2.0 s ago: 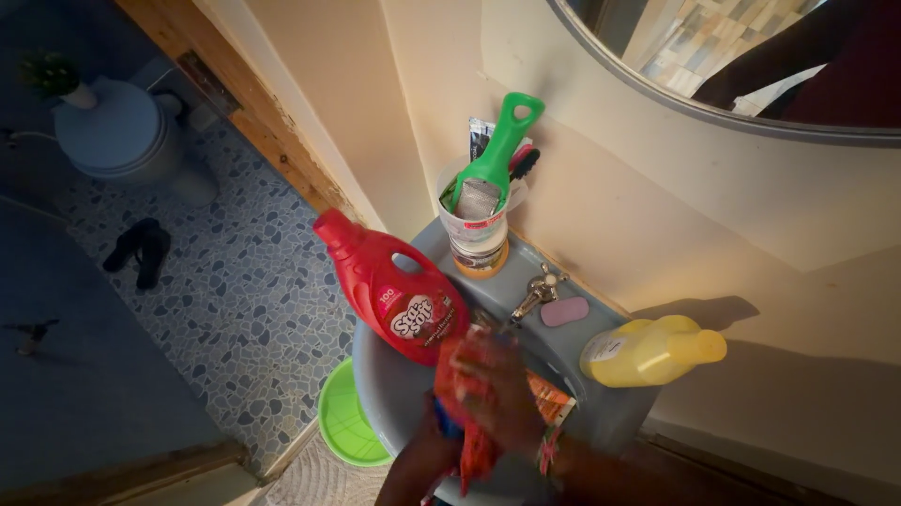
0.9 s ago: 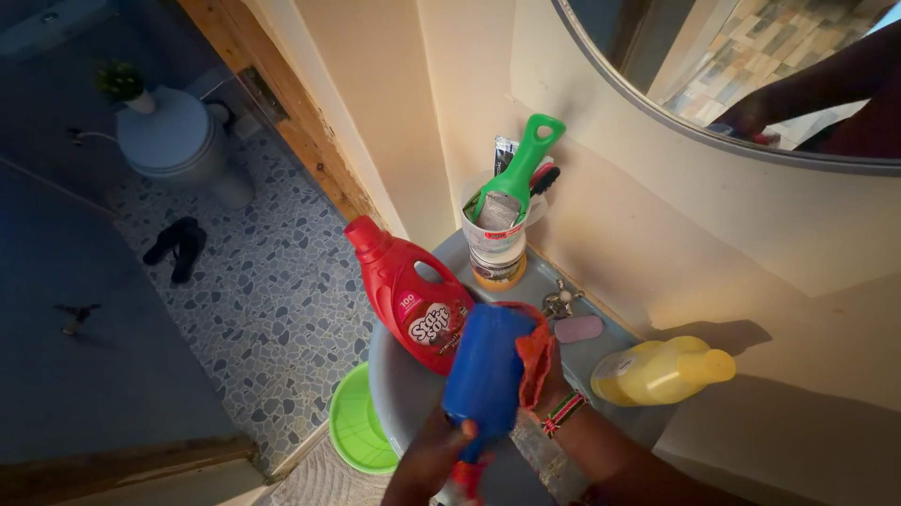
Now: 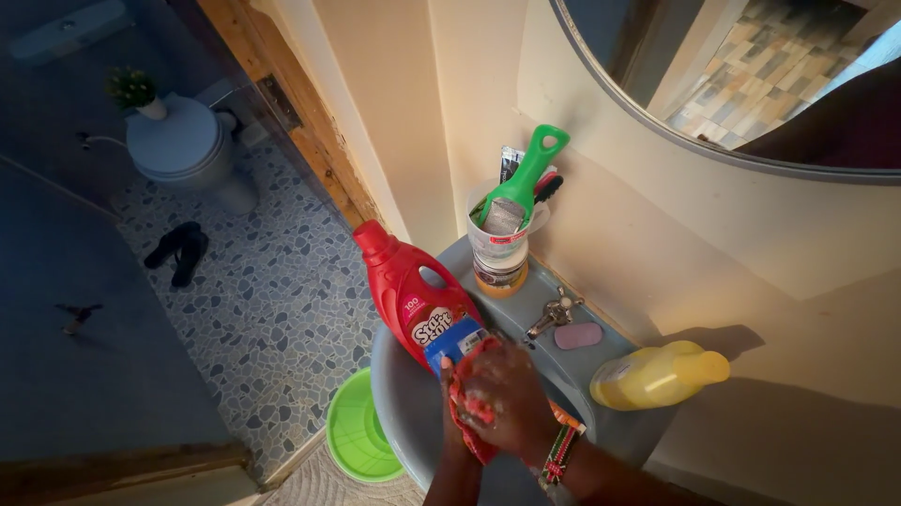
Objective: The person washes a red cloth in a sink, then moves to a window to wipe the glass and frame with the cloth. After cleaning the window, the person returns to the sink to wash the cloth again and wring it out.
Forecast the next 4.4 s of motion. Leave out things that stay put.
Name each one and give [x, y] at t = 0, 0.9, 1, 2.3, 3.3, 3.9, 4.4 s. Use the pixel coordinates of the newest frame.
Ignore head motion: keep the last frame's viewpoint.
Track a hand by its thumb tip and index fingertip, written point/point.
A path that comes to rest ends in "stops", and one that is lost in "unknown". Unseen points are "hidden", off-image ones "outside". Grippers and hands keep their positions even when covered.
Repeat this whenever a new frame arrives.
blue spray bottle with red trigger: [467, 365] [467, 369] [470, 375] [495, 384] [475, 423] [446, 382] [467, 441]
red cloth: [474, 399] [478, 388] [490, 392] [526, 349] [479, 419] [509, 429] [504, 389]
left hand: [444, 361]/[484, 342] [462, 374]/[486, 350] [461, 390]/[478, 367] [517, 436]/[460, 353] [518, 442]/[473, 362] [479, 402]/[421, 339] [447, 379]/[479, 373]
right hand: [456, 406]/[464, 382] [461, 388]/[473, 323] [476, 358]/[487, 313] [515, 328]/[502, 328] [479, 413]/[471, 400] [519, 384]/[506, 367] [493, 385]/[482, 369]

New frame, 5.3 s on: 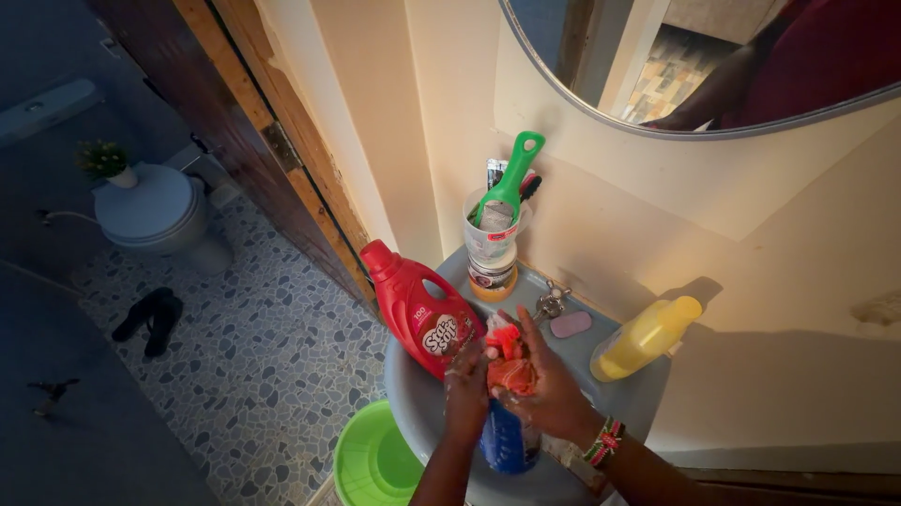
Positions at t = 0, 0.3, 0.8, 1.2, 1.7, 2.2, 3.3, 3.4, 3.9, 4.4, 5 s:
blue spray bottle with red trigger: [507, 422] [518, 421] [513, 425] [508, 415] [514, 418] [485, 390] [475, 390] [490, 380] [496, 386] [507, 386] [482, 385]
red cloth: [511, 372] [521, 371] [527, 364] [536, 347] [520, 342] [503, 379] [558, 385] [537, 379] [568, 410] [569, 426] [550, 363]
left hand: [492, 355]/[498, 345] [489, 359]/[501, 352] [501, 363]/[502, 356] [481, 365]/[478, 344] [489, 369]/[492, 348] [451, 341]/[452, 332] [444, 360]/[455, 354] [433, 361]/[449, 351] [434, 357]/[460, 344] [454, 353]/[469, 347] [427, 353]/[446, 353]
right hand: [497, 388]/[521, 307] [502, 379]/[513, 305] [520, 386]/[519, 312] [525, 354]/[531, 313] [540, 308]/[525, 308] [503, 396]/[491, 355] [482, 389]/[482, 362] [486, 416]/[474, 377] [552, 347]/[533, 350] [567, 355]/[538, 359] [531, 361]/[528, 339]

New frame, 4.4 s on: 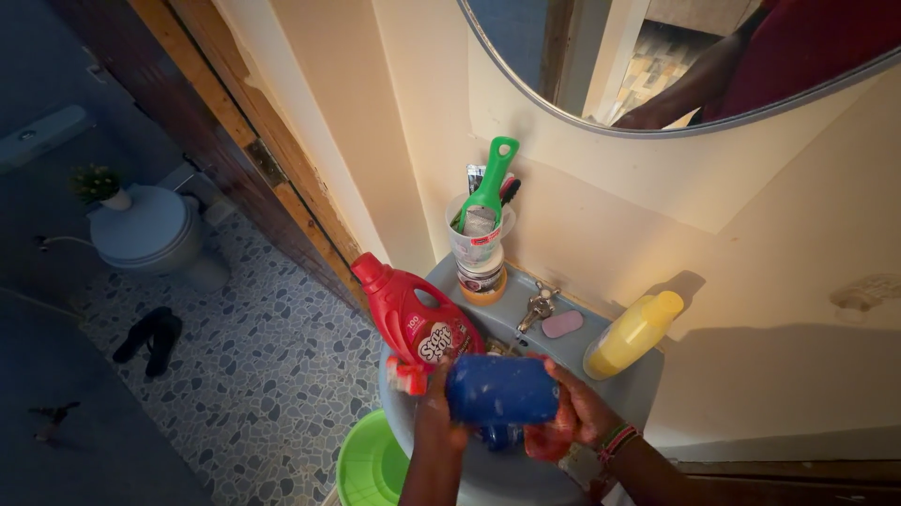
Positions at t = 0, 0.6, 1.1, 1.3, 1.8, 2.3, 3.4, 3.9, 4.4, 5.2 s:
blue spray bottle with red trigger: [493, 389] [468, 389] [473, 402] [469, 408] [465, 402] [441, 387] [463, 401] [509, 379] [481, 380] [467, 405]
red cloth: [553, 427] [530, 364] [471, 371] [476, 395] [493, 411] [501, 432] [505, 411] stops
left hand: [439, 359]/[454, 352] [412, 360]/[432, 359] [438, 367]/[453, 369] [431, 367]/[450, 363] [411, 373]/[430, 367] [388, 374]/[402, 372] [402, 384]/[417, 382] [444, 374]/[463, 371] [450, 359]/[458, 355] [424, 391]/[426, 389]
right hand: [550, 356]/[523, 361] [513, 363]/[511, 342] [477, 385]/[464, 361] [476, 405]/[469, 384] [494, 422]/[489, 386] [501, 410]/[499, 401] [518, 335]/[513, 330] [453, 338]/[436, 344] [514, 360]/[503, 348] [500, 329]/[495, 329]

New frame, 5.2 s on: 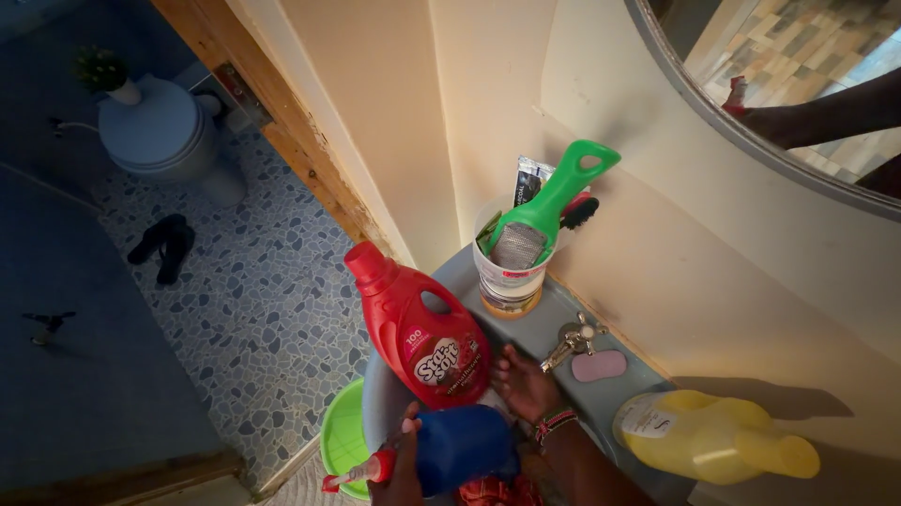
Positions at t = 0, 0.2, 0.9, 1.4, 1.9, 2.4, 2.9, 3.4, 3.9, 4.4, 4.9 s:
blue spray bottle with red trigger: [456, 447] [455, 448] [467, 442] [485, 435] [462, 443] [458, 443] [486, 441] [470, 433] [459, 432] [467, 426] [502, 450]
left hand: [408, 422]/[412, 413] [408, 422]/[414, 420] [411, 419]/[421, 405] [428, 416]/[438, 399] [394, 422]/[413, 427] [402, 421]/[413, 416] [451, 413]/[453, 398] [423, 418]/[421, 406] [410, 419]/[418, 402] [417, 418]/[423, 394] [450, 432]/[455, 409]
right hand: [513, 353]/[508, 352] [525, 358]/[520, 360] [517, 401]/[500, 391] [547, 400]/[512, 385] [541, 367]/[532, 358] [522, 374]/[505, 367] [524, 395]/[502, 389] [547, 373]/[535, 362] [543, 372]/[532, 360] [465, 499]/[446, 438] [559, 398]/[527, 415]

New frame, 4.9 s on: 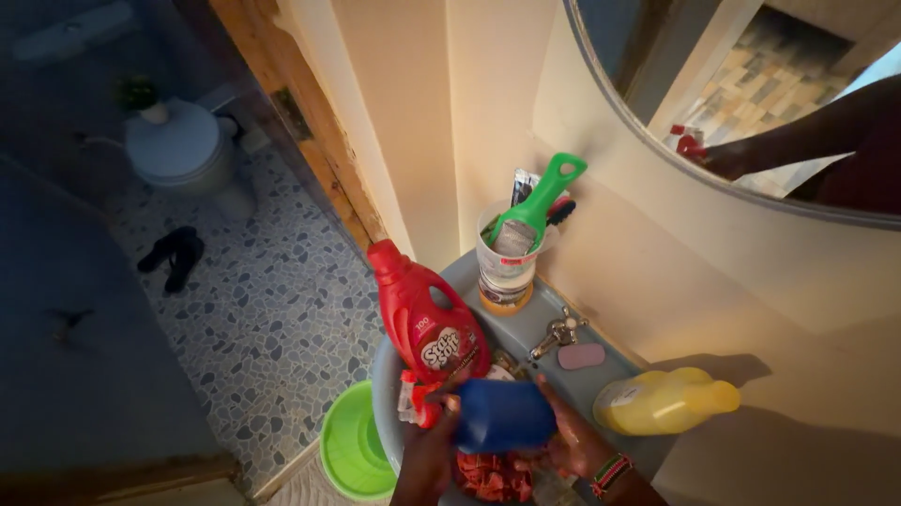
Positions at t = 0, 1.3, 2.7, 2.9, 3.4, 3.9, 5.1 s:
blue spray bottle with red trigger: [496, 415] [473, 397] [490, 418] [483, 412] [475, 416] [473, 416] [491, 412]
left hand: [452, 399]/[456, 382] [449, 372]/[450, 364] [482, 379]/[485, 380] [473, 375]/[475, 386] [463, 380]/[465, 390] [460, 381]/[463, 390] [477, 392]/[466, 360]
right hand: [544, 380]/[517, 400] [534, 357]/[527, 345] [543, 373]/[529, 360] [534, 369]/[522, 364] [529, 360]/[522, 349] [506, 354]/[489, 348] [533, 367]/[523, 362]

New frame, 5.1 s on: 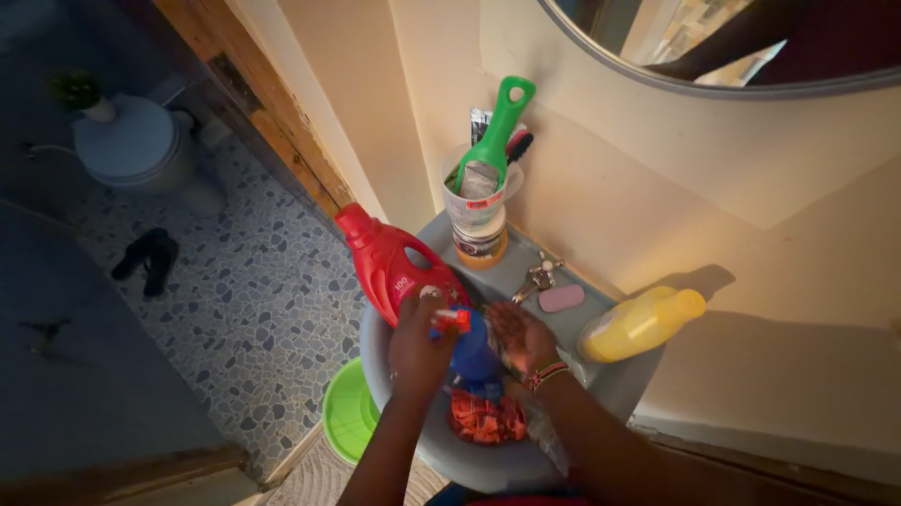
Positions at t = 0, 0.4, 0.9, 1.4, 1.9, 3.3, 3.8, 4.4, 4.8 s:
blue spray bottle with red trigger: [472, 347] [457, 347] [455, 354] [464, 356] [455, 351] [461, 357] [462, 359] [466, 334] [449, 345]
left hand: [457, 330]/[443, 300] [442, 333]/[434, 306] [429, 331]/[429, 303] [447, 340]/[455, 302] [439, 347]/[440, 310] [440, 340]/[437, 326] [453, 325]/[446, 312] [464, 290]/[456, 278] [427, 292]/[422, 280]
right hand: [518, 310]/[507, 306] [513, 302]/[510, 294] [468, 290]/[448, 292] [482, 320]/[456, 305] [512, 308]/[501, 306] [508, 306]/[502, 299] [448, 310]/[430, 305] [520, 289]/[501, 291] [521, 299]/[514, 304]

